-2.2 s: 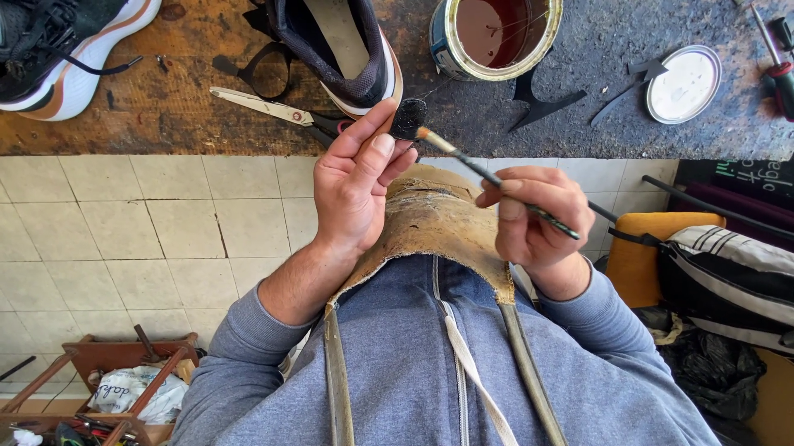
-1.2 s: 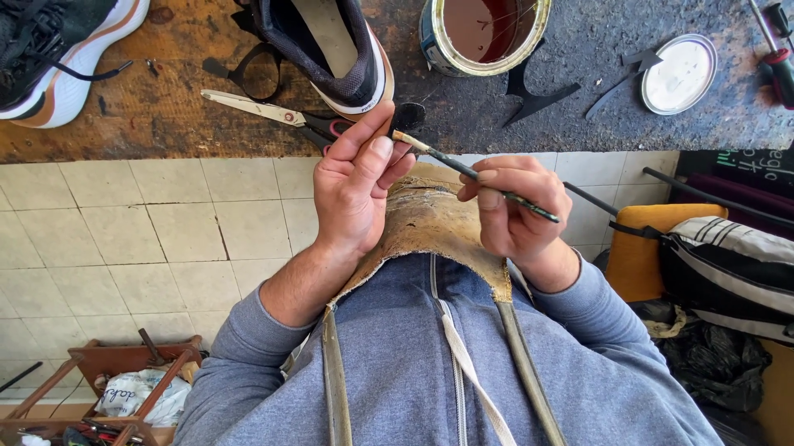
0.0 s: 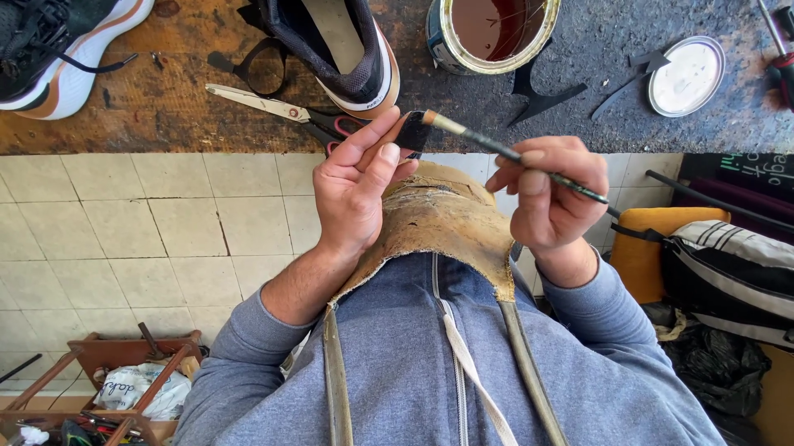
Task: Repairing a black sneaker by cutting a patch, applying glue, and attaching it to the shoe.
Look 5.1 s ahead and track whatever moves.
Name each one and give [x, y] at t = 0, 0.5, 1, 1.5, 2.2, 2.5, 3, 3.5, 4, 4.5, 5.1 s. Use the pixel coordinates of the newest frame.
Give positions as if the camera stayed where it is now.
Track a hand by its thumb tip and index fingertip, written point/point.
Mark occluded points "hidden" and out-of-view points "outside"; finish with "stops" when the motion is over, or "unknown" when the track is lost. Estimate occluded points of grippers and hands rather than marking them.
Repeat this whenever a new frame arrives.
small black patch: [413, 131] [414, 138] [410, 141] [417, 143] [384, 150] [115, 108] [199, 126] [213, 130] [216, 144] [231, 122] [272, 153]
thin glue brush: [515, 156] [510, 169] [507, 169] [521, 150] [641, 170] [704, 148] [713, 140] [724, 132] [738, 121] stops
round metal can lid: [686, 77] [686, 77] [686, 77] [686, 77] [686, 77] [686, 77] [686, 86] [741, 67] [495, 8] [491, 14] [482, 26]
left hand: [394, 149]/[388, 114] [393, 153]/[389, 119] [388, 155]/[388, 121] [394, 157]/[393, 125] [360, 160]/[359, 136] [113, 134]/[77, 104] [186, 146]/[166, 116] [200, 148]/[183, 116] [202, 162]/[186, 130] [214, 143]/[202, 110] [251, 172]/[242, 138]
right hand: [531, 174]/[525, 159] [526, 182]/[520, 169] [519, 179]/[515, 168] [529, 166]/[526, 156] [662, 162]/[643, 159] [705, 128]/[722, 153] [650, 118]/[717, 42] [695, 94]/outside [463, 75]/outside [423, 63]/outside [384, 177]/[376, 161]

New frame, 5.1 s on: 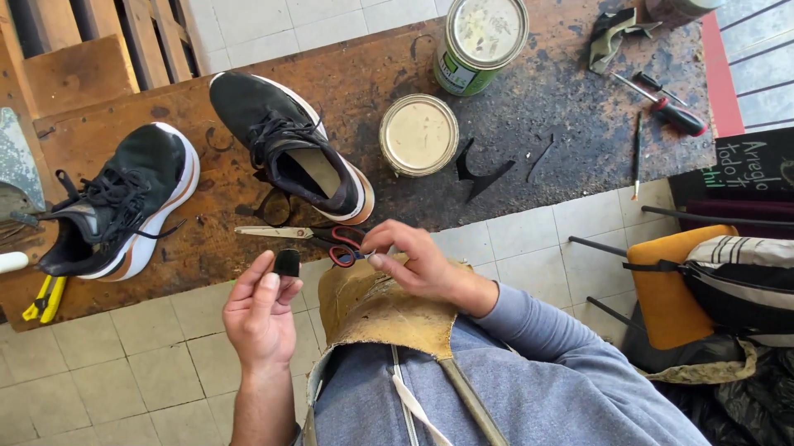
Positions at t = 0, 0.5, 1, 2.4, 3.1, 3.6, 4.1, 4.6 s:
small black patch: [287, 263] [272, 282] [187, 325] [291, 290] [277, 271] [252, 273] [232, 277] [240, 271]
black sneaker with white and tan sole: [122, 206] [122, 206] [122, 206] [134, 192] [179, 222] [159, 225] [168, 224] [175, 226]
left hand: [272, 280]/[264, 257] [256, 289]/[258, 267] [163, 330]/[171, 308] [124, 214]/[110, 197] [121, 232]/[158, 220] [128, 248]/[125, 253] [138, 233]/[138, 227] [150, 243]/[156, 231]
right hand: [369, 259]/[361, 249] [299, 293]/[288, 288] [210, 320]/[206, 314] [303, 284]/[303, 283] [289, 261]/[289, 264] [264, 269]/[266, 268] [243, 276]/[246, 274] [251, 269]/[254, 269]

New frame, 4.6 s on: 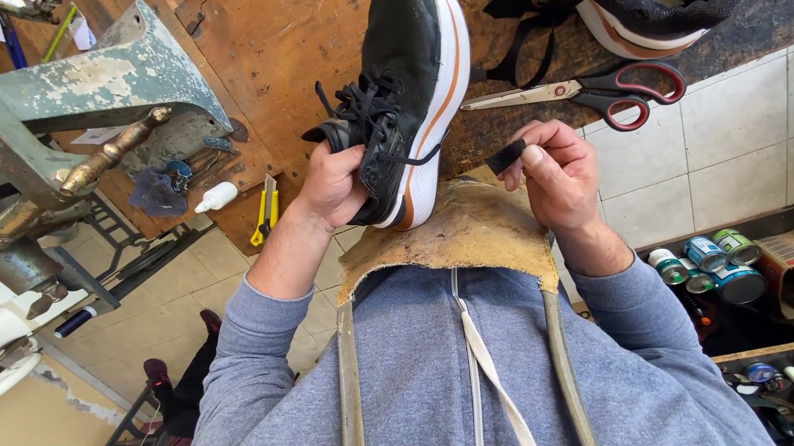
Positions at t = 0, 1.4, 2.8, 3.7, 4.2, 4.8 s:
small black patch: [505, 156] [502, 140] [507, 136] [559, 145] [546, 142] [603, 135]
black sneaker with white and tan sole: [403, 111] [407, 96] [411, 99] [373, 87] [397, 96] [443, 105]
left hand: [391, 139]/[389, 122] [420, 144]/[414, 142] [396, 146]/[387, 161] [384, 163]/[376, 132] [402, 182]/[409, 167] [417, 172]/[414, 142]
right hand: [529, 150]/[521, 150] [525, 134]/[517, 135] [530, 128]/[524, 128] [579, 139]/[571, 137] [566, 133]/[557, 133] [629, 119]/[619, 121]

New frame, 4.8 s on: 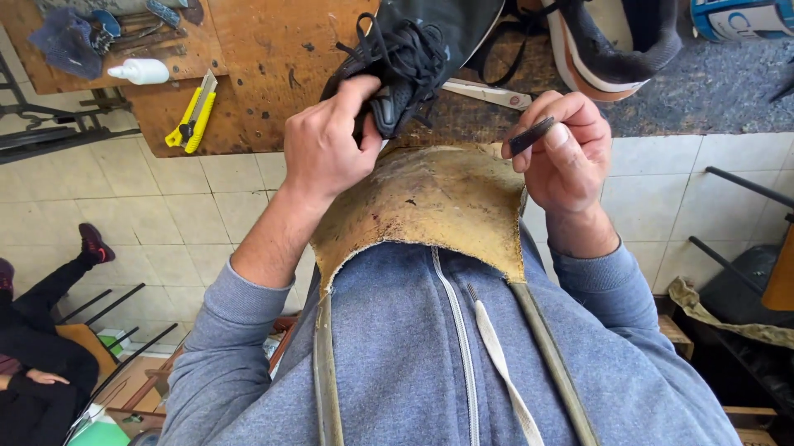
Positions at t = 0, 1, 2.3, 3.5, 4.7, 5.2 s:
small black patch: [531, 135] [533, 157] [506, 48] [505, 61] [472, 55] [449, 51]
black sneaker with white and tan sole: [409, 52] [410, 57] [407, 94] [375, 111] [358, 111] [354, 120]
left hand: [367, 118]/[372, 85] [364, 122]/[385, 92] [359, 146]/[380, 123] [364, 141]/[381, 146] [354, 152]/[365, 142] [336, 168]/[331, 171]
right hand: [554, 126]/[546, 128] [555, 150]/[549, 147] [539, 44]/[531, 25] [520, 54]/[515, 58] [481, 51]/[479, 52] [458, 44]/[458, 51]

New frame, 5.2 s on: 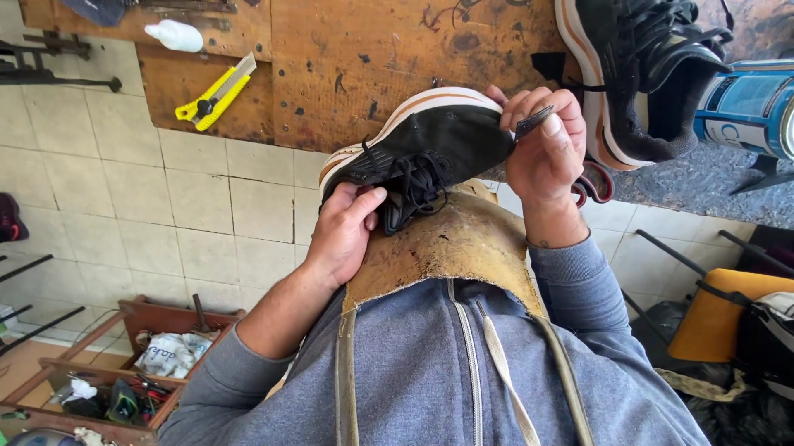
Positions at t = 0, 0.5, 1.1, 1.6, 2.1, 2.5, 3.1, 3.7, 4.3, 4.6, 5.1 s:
small black patch: [532, 121] [520, 134] [518, 135] [538, 67] [532, 68] [494, 91] [498, 90] [494, 90] [502, 88] [498, 90] [506, 85]
black sneaker with white and tan sole: [419, 155] [414, 152] [410, 148] [420, 120] [445, 105] [429, 111] [436, 106] [439, 99] stops
left hand: [381, 192]/[373, 193] [381, 160]/[400, 166] [375, 168]/[410, 162] [409, 196]/[399, 174] [385, 107]/[410, 99] [372, 147]/[397, 138] [419, 140]/[425, 122] [424, 136]/[429, 120] [424, 134]/[427, 119] [414, 139]/[417, 124] [411, 136]/[414, 122]
right hand: [545, 120]/[538, 123] [537, 133]/[526, 134] [536, 131]/[526, 132] [559, 68]/[548, 75] [559, 66]/[550, 57] [521, 87]/[512, 84] [527, 87]/[516, 87] [523, 83]/[512, 84] [529, 82]/[521, 82] [528, 82]/[519, 82] [534, 81]/[521, 83]

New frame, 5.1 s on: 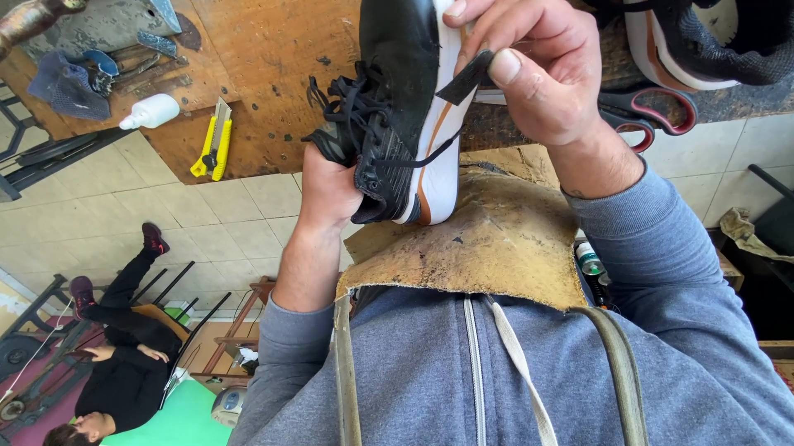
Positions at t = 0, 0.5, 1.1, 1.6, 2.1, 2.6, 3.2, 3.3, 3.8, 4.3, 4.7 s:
small black patch: [465, 78] [466, 81] [463, 79] [472, 81] [462, 82] [339, 193] [353, 170] [358, 170] [352, 177] [368, 174] [351, 178]
black sneaker with white and tan sole: [403, 107] [402, 106] [401, 106] [410, 109] [404, 110] [377, 105] [379, 118] [383, 118] [380, 117] [385, 109] [378, 119]
left hand: [389, 146]/[388, 127] [388, 146]/[387, 128] [350, 149]/[366, 178] [359, 204]/[385, 170] [364, 187]/[373, 146] [300, 178]/[358, 145] [329, 169]/[341, 162] [335, 167]/[343, 163] [324, 171]/[344, 164] [348, 167]/[354, 155] [320, 168]/[349, 163]
right hand: [498, 65]/[489, 61] [500, 67]/[491, 60] [496, 65]/[490, 58] [504, 66]/[496, 62] [487, 69]/[486, 64] [340, 182]/[352, 176] [340, 162]/[357, 157] [342, 158]/[355, 153] [347, 158]/[359, 160] stops

